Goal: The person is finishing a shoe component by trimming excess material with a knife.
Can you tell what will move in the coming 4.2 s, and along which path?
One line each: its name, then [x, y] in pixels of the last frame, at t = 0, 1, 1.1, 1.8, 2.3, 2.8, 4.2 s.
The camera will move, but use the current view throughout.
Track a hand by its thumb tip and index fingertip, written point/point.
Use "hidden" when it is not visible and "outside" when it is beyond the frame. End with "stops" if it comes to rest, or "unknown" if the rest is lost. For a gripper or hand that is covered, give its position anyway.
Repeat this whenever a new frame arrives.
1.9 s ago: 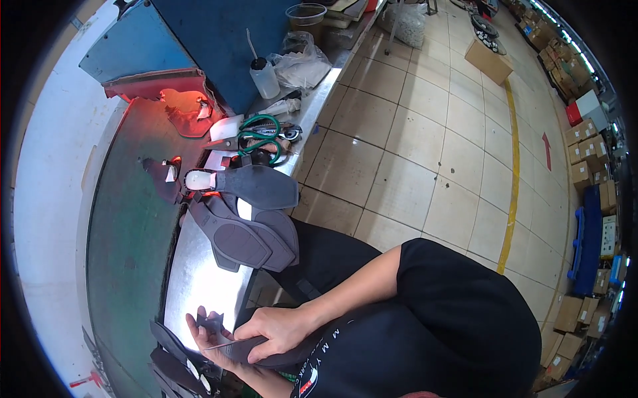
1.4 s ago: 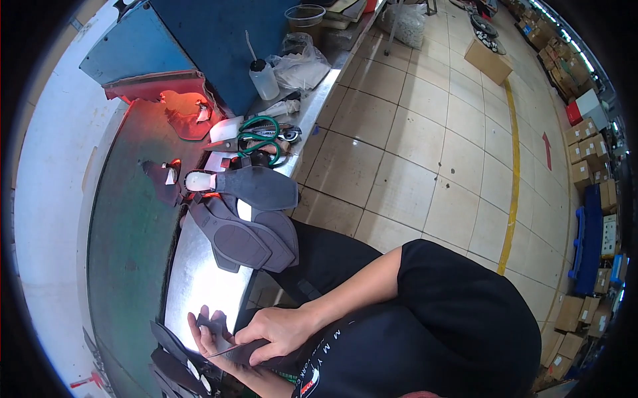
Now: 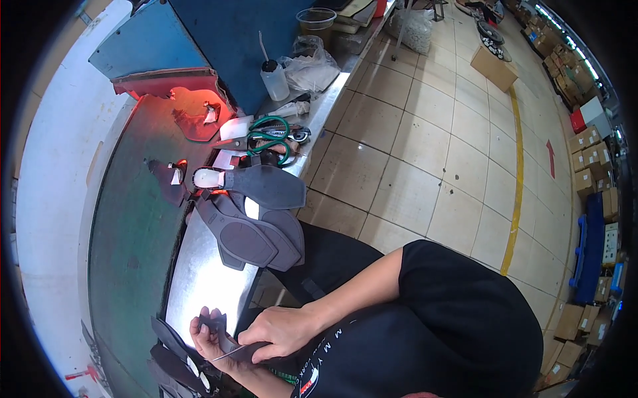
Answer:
wooden-handled knife: [243, 347] [242, 343] [239, 342] [239, 347] [243, 346] [244, 344] [262, 357]
left hand: [202, 326]/[193, 313] [199, 325]/[190, 311] [202, 322]/[193, 308] [197, 327]/[190, 314] [197, 329]/[188, 314] [198, 324]/[187, 308] [216, 328]/[205, 313]
right hand: [260, 358]/[256, 345] [257, 360]/[251, 346] [257, 359]/[252, 345] [256, 360]/[255, 345] [261, 362]/[259, 346] [260, 359]/[254, 344] [281, 366]/[274, 356]

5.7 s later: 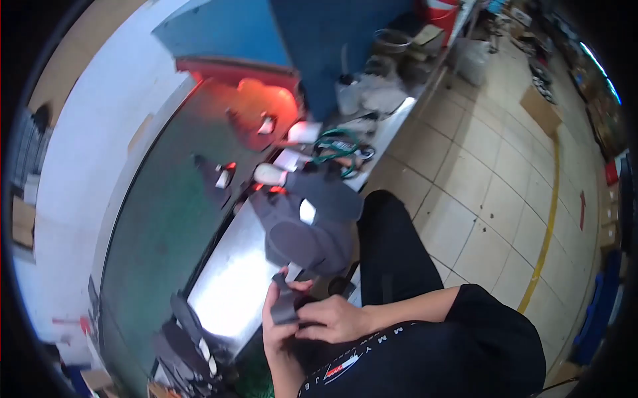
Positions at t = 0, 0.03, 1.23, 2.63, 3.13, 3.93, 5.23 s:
wooden-handled knife: [302, 321] [300, 322] [337, 266] [265, 232] [244, 225] hidden [262, 252]
dark heeled shoe sole: [291, 306] [290, 308] [248, 338] [181, 347] stops
dark heeled shoe sole: [213, 179] [213, 179] [213, 179] [204, 164] [204, 260] [268, 295] [312, 314]
left hand: [290, 314]/[285, 269] [296, 322]/[284, 272] [203, 340]/[186, 330] [226, 169]/[208, 173] [194, 268]/[190, 264] [269, 312]/[253, 307] [296, 329]/[288, 314]
right hand: [304, 334]/[302, 322] [303, 334]/[300, 322] [317, 278]/[301, 275] [258, 235]/[248, 223] [245, 227]/[236, 213] [266, 289]/[273, 276] [328, 318]/[311, 305]

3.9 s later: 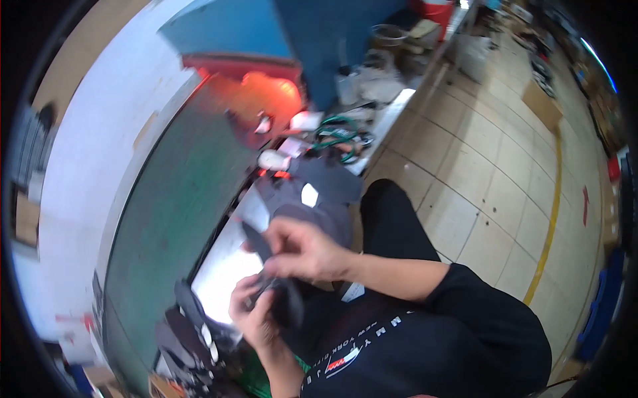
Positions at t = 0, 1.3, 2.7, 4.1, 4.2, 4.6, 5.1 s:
dark heeled shoe sole: [271, 274] [310, 297] [322, 303] [324, 300] [324, 300] [325, 297] [332, 298]
left hand: [272, 294]/[256, 288] [298, 312]/[291, 297] [308, 319]/[302, 304] [311, 313]/[307, 291] [309, 312]/[306, 290] [313, 310]/[308, 289] [313, 309]/[311, 288]
right hand: [269, 265]/[276, 253] [330, 300]/[313, 286] [329, 312]/[309, 297] [333, 303]/[322, 297] [332, 301]/[324, 298] [333, 302]/[324, 301] [340, 312]/[326, 305]

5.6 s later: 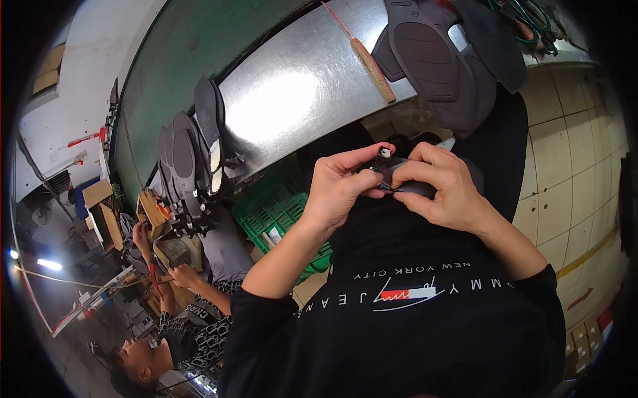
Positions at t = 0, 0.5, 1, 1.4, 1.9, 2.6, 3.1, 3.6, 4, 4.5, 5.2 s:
wooden-handled knife: [361, 53] [361, 53] [361, 53] [361, 53] [361, 53] [342, 35] [347, 126] [357, 121] [349, 134] [350, 125] [412, 139]
dark heeled shoe sole: [414, 179] [407, 181] [402, 181] [405, 190] [408, 186] [269, 89] [288, 63] [337, 43] [355, 41] [374, 55] [431, 33]
left hand: [377, 177]/[387, 146] [362, 155]/[377, 162] [367, 169]/[385, 163] [383, 187]/[390, 184] [386, 192]/[390, 190] [241, 145]/[249, 129] [260, 110]/[276, 101] [292, 94]/[310, 91] [280, 84]/[314, 83] [255, 95]/[302, 97] [314, 63]/[360, 64]
right hand: [405, 197]/[403, 184] [401, 188]/[403, 165] [400, 189]/[413, 184] [401, 194]/[415, 190] [403, 197]/[410, 188] [340, 59]/[335, 24] [356, 130]/[330, 89] [368, 131]/[346, 97] [366, 144]/[347, 96] [359, 131]/[339, 114] [409, 143]/[405, 131]

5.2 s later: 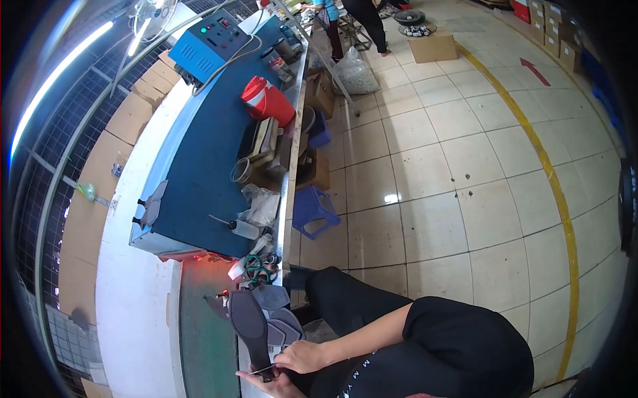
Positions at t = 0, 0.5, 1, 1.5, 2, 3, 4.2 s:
wooden-handled knife: [274, 366] [273, 373] [289, 382] [257, 387] [255, 386] [259, 364] [254, 362]
dark heeled shoe sole: [252, 331] [223, 352] [233, 355] [229, 351] [229, 352] outside hidden
left hand: [237, 373]/[252, 361] [227, 376]/[241, 371] [243, 378]/[258, 374] [254, 383]/[254, 368] [247, 383]/[250, 372] outside [226, 306]/[217, 300]
right hand: [280, 366]/[281, 363] [281, 374]/[283, 369] [299, 392]/[301, 387] [267, 390]/[253, 382] [259, 388]/[248, 384] [258, 366]/[261, 366] [254, 366]/[258, 364]

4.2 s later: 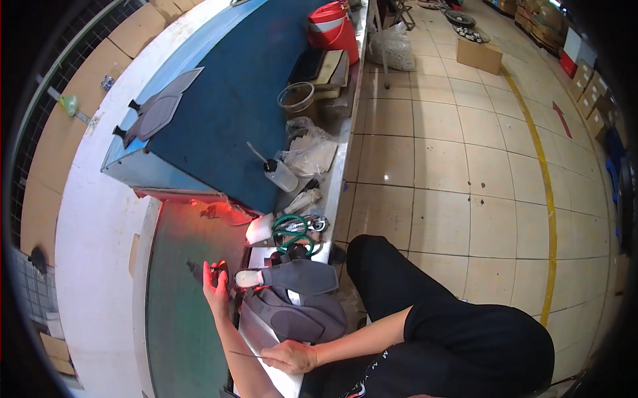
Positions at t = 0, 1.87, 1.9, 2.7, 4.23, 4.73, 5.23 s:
wooden-handled knife: [267, 358] [258, 340] [257, 340] [270, 342] stops
dark heeled shoe sole: [207, 276] [248, 395] [249, 393] [312, 366] [326, 376] [325, 379] [330, 381]
left hand: [219, 272]/[205, 261] outside outside [311, 384]/[299, 374] [316, 389]/[302, 380] [322, 388]/[307, 377] [326, 393]/[312, 384]
right hand: [266, 363]/[268, 358] [257, 356]/[254, 349] [258, 361]/[254, 354] [331, 377]/[320, 363] unknown

